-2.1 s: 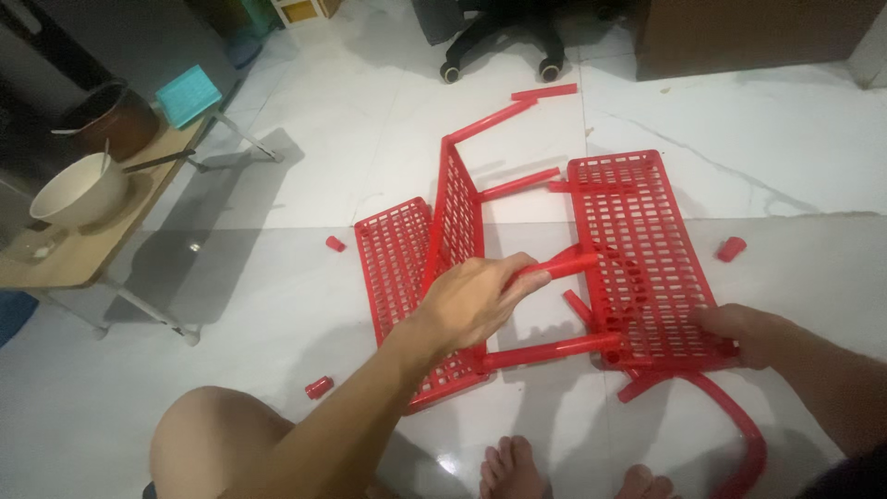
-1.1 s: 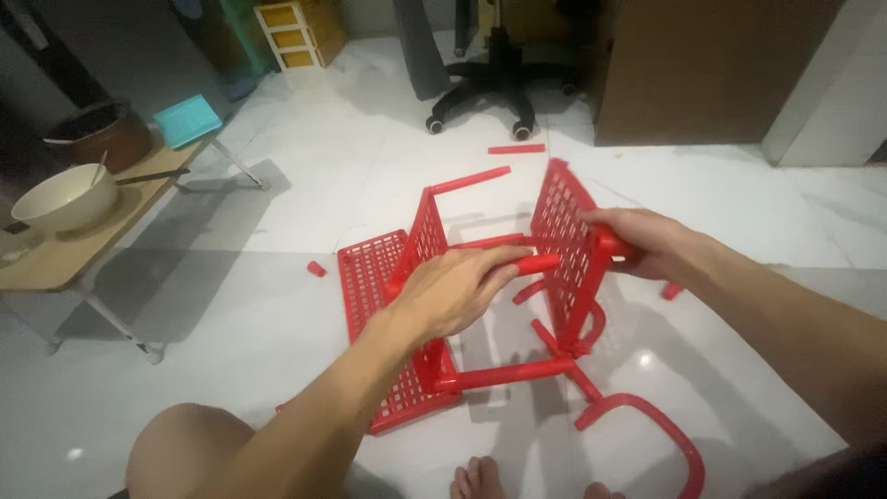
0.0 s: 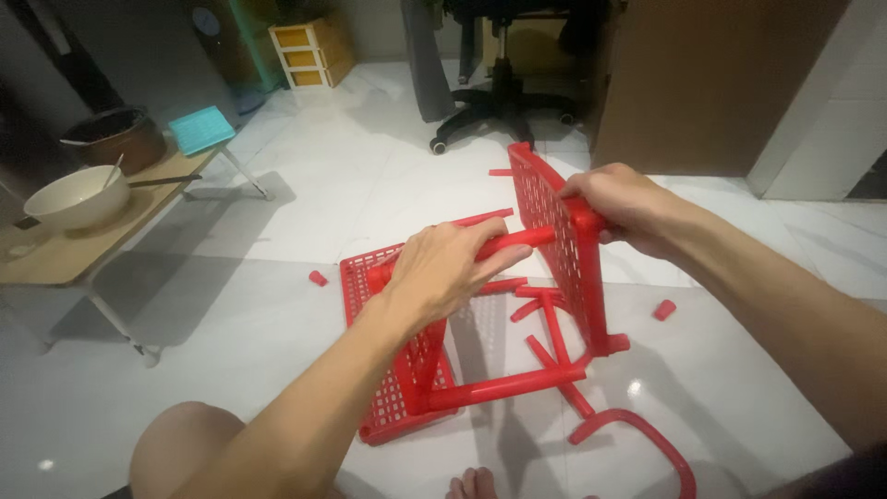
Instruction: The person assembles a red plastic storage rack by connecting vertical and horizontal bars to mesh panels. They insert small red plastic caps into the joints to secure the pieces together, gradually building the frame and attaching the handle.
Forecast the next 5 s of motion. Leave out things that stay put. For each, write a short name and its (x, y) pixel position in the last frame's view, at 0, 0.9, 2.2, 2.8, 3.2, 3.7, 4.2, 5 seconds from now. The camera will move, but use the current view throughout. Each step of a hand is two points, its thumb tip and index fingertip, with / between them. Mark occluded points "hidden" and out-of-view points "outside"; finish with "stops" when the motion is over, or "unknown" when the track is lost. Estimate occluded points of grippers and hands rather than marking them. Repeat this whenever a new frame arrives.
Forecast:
red mesh panel with four attached bars: (427, 319) (428, 325) (424, 332) (422, 334) (420, 332) (420, 325) (423, 315) (411, 286)
red mesh panel with corner pegs: (561, 249) (556, 263) (554, 273) (547, 264) (547, 267) (550, 263) (550, 262) (551, 271)
left hand: (527, 253)/(500, 247) (547, 259)/(511, 258) (546, 268)/(495, 276) (544, 269)/(473, 291) (541, 279)/(484, 278) (499, 282)/(444, 270) (500, 280)/(436, 249) (524, 293)/(495, 250)
right hand: (565, 189)/(557, 211) (563, 203)/(554, 220) (558, 215)/(547, 233) (554, 220)/(550, 224) (555, 219)/(546, 233) (557, 215)/(555, 230) (557, 211)/(547, 232) (559, 199)/(553, 217)

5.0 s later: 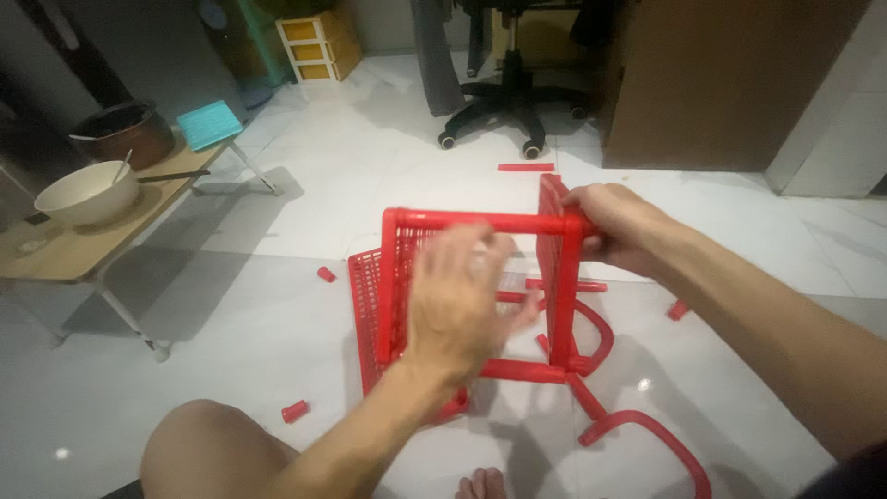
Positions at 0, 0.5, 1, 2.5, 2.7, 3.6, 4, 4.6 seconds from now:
red mesh panel with four attached bars: (416, 284) (418, 263) (408, 230) (406, 214) stops
red mesh panel with corner pegs: (559, 270) (555, 263) (538, 226) (547, 211) stops
left hand: (531, 293)/(502, 249) (557, 368)/(538, 341) (559, 305)/(540, 286) (542, 257)/(535, 242) (544, 257)/(535, 243) (482, 248)/(477, 247) (484, 260)/(473, 253) (491, 241)/(473, 243)
right hand: (567, 196)/(562, 215) (566, 176)/(546, 192) (560, 180)/(542, 208) (553, 193)/(547, 225) (551, 192)/(549, 225) (561, 181)/(547, 207) (559, 183)/(543, 203) (556, 180)/(541, 198)

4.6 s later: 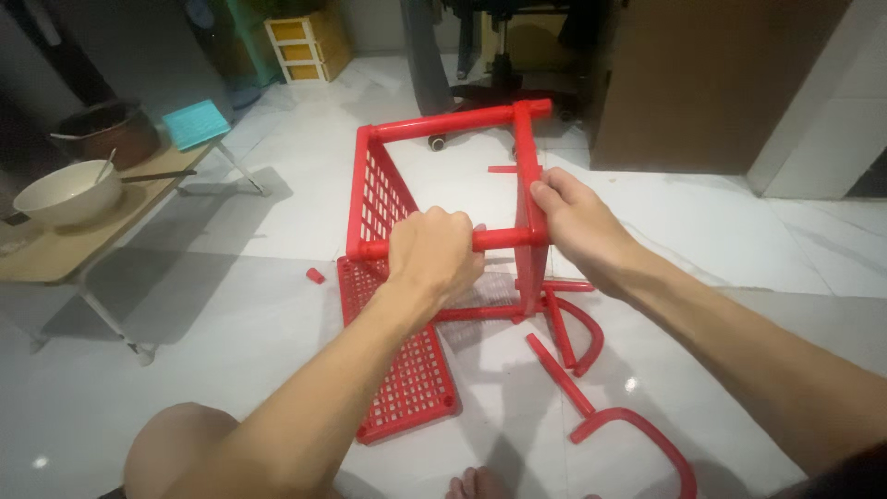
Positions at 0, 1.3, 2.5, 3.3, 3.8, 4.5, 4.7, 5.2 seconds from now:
red mesh panel with four attached bars: (388, 212) (387, 209) (385, 210) (390, 221) (403, 265) (411, 278) stops
red mesh panel with corner pegs: (531, 211) (532, 210) (527, 212) (526, 211) (530, 248) (541, 250) stops
left hand: (474, 244)/(456, 246) (468, 249)/(455, 243) (473, 254)/(454, 232) (395, 243)/(376, 205) (371, 223)/(364, 209) (384, 203)/(342, 143) (400, 230)/(340, 150) (450, 300)/(410, 238)
right hand: (537, 183)/(523, 201) (542, 182)/(527, 218) (534, 181)/(519, 215) (534, 173)/(523, 208) (544, 135)/(514, 181) (533, 261)/(539, 254) (533, 255)/(539, 251) (527, 247)/(535, 245)

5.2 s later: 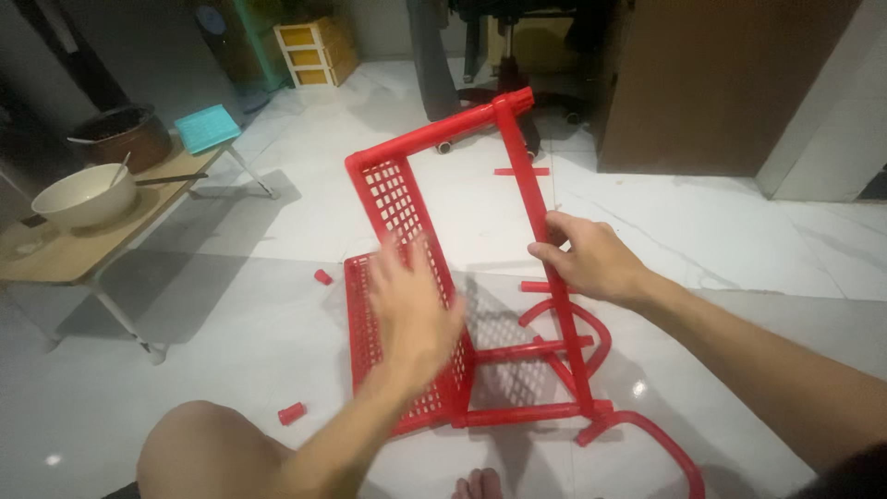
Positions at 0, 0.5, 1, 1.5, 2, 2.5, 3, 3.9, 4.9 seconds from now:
red mesh panel with four attached bars: (421, 281) (435, 296) (441, 307) (436, 321) (436, 321) (429, 308) (416, 315) (414, 314) (404, 312)
red mesh panel with corner pegs: (546, 252) (559, 281) (557, 284) (546, 295) (543, 269) (552, 275) (540, 274) (543, 272) (539, 283)
left hand: (459, 301)/(419, 240) (553, 477)/(555, 437) (584, 449)/(578, 432) (556, 355)/(548, 356) (531, 295)/(516, 292) (527, 259)/(513, 251) (530, 259)/(510, 255) (533, 256)/(508, 244) (501, 262)/(481, 259)
right hand: (536, 248)/(544, 246) (529, 232)/(536, 242) (529, 223)/(526, 228) (523, 249)/(516, 235) (529, 213)/(520, 218) (543, 221)/(540, 232) (541, 200)/(525, 211) (551, 198)/(531, 213) (534, 213)/(522, 232)

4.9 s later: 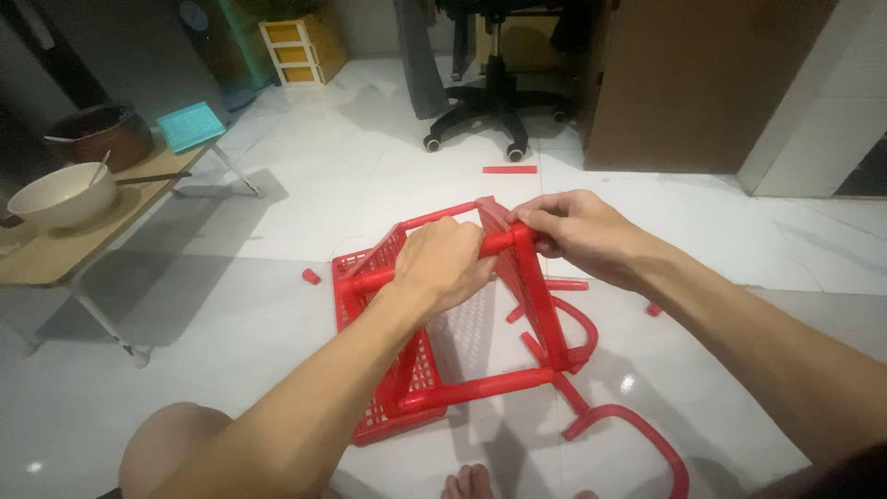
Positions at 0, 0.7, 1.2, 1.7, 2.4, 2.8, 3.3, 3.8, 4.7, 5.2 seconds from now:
red mesh panel with four attached bars: (392, 312) (387, 304) (387, 304) (384, 292) (377, 277) (389, 258) (386, 227) (384, 220) (383, 218) (379, 215)
red mesh panel with corner pegs: (527, 281) (523, 282) (522, 282) (520, 277) (517, 268) (519, 248) (524, 213) (518, 210) stops
left hand: (489, 261)/(470, 259) (475, 260)/(464, 256) (473, 255)/(462, 249) (411, 237)/(386, 217) (456, 251)/(426, 201) (518, 341)/(513, 304) (521, 281)/(514, 257) (511, 256)/(499, 243) (493, 257)/(477, 245) (479, 250)/(470, 248)
right hand: (522, 212)/(510, 231) (514, 216)/(506, 235) (516, 211)/(507, 227) (539, 185)/(527, 203) (539, 178)/(529, 193) (551, 150)/(533, 166) (542, 183)/(532, 202) (533, 207)/(531, 234) (530, 207)/(528, 229) (524, 206)/(523, 223)

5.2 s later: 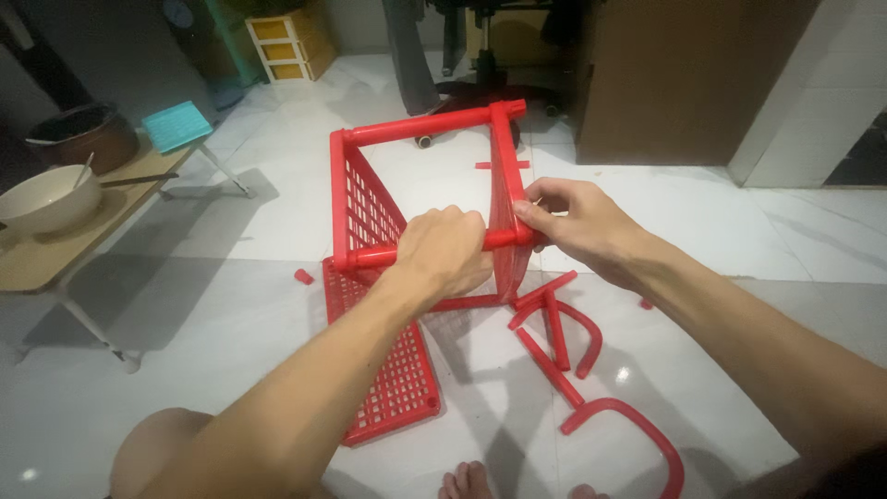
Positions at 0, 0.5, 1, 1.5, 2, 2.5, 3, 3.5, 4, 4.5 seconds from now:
red mesh panel with four attached bars: (371, 219) (363, 224) (370, 222) (378, 206) (389, 207) (387, 208) (378, 205) (369, 255) stops
red mesh panel with corner pegs: (507, 208) (501, 206) (505, 208) (514, 212) (516, 214) (517, 214) (509, 209) (490, 247) (476, 256) (473, 258)
left hand: (473, 253)/(464, 251) (468, 262)/(459, 257) (470, 239)/(467, 242) (442, 256)/(414, 216) (409, 251)/(359, 181) (415, 250)/(345, 174) (523, 254)/(492, 209) (513, 305)/(475, 290) (495, 323)/(465, 335) (497, 339)/(451, 341)
right hand: (517, 207)/(516, 225) (510, 212)/(512, 227) (511, 205)/(507, 224) (521, 196)/(515, 217) (522, 198)/(517, 217) (522, 196)/(517, 216) (508, 196)/(506, 214) (539, 261)/(538, 283) (551, 383)/(545, 375) (557, 400)/(538, 390)

